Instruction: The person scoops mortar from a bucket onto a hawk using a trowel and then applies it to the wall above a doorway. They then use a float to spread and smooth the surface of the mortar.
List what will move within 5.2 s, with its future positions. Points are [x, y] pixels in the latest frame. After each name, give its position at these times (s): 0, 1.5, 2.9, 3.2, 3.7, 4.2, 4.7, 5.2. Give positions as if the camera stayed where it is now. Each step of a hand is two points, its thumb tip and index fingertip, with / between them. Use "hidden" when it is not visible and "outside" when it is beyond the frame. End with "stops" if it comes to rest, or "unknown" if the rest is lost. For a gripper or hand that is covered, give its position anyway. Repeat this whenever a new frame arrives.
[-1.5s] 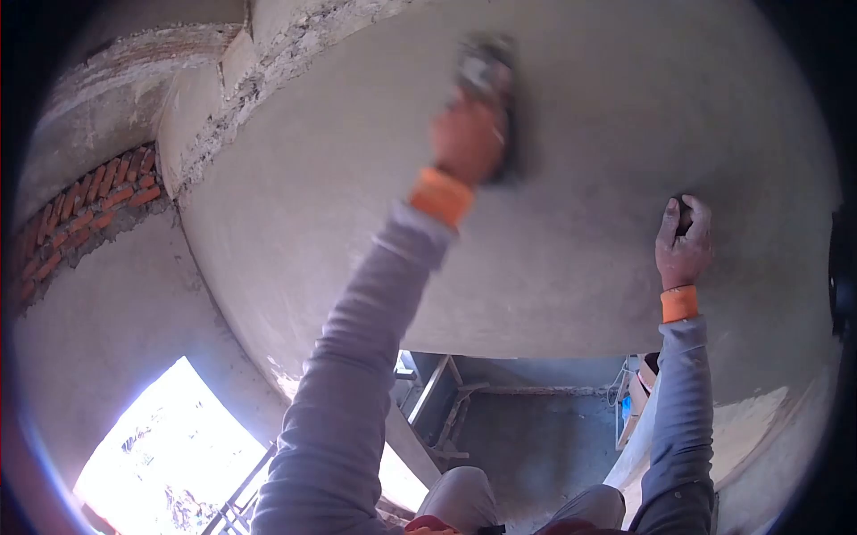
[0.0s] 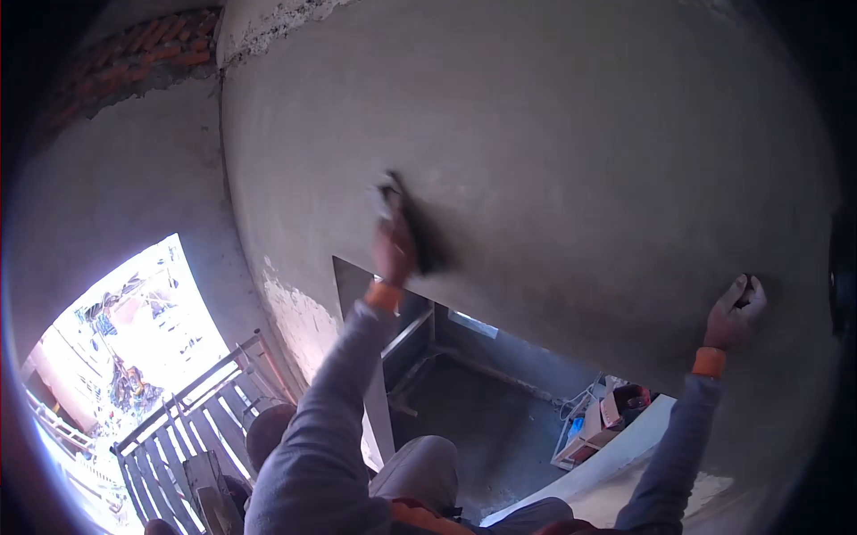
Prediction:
rectangular plastering float: [406, 222] [361, 95] [359, 186] [492, 275] [586, 291] [629, 271] [671, 291] [650, 216]
left hand: [404, 223]/[400, 195] [356, 83]/[358, 69] [357, 177]/[355, 159] [468, 284]/[489, 265] [584, 319]/[603, 274] [616, 311]/[642, 271] [559, 224]/[547, 166] [586, 239]/[577, 180]
right hand: [744, 275]/[754, 277] [742, 275]/[753, 276] [741, 275]/[750, 276] [740, 275]/[749, 276] [734, 287]/[743, 283] [614, 323]/[635, 310] [654, 314]/[679, 308] [664, 231]/[685, 229]

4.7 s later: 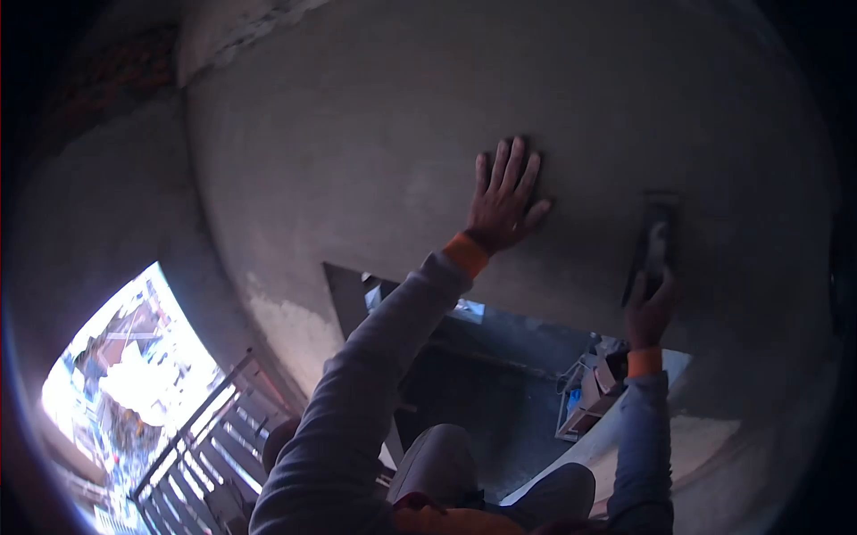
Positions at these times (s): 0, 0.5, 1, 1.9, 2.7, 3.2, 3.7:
rectangular plastering float: [655, 251] [630, 187] [727, 139] [770, 222] [512, 237] [517, 243] [711, 152]
left hand: [548, 203]/[532, 151] [574, 214]/[561, 162] [566, 209]/[551, 157] [531, 216]/[515, 172] [420, 256]/[370, 195] [442, 231]/[380, 183] [487, 230]/[446, 193]
right hand: [643, 274]/[665, 266] [644, 199]/[662, 195] [721, 155]/[735, 157] [764, 218]/[766, 229] [513, 255]/[519, 245] [525, 259]/[531, 247] [695, 138]/[706, 133]

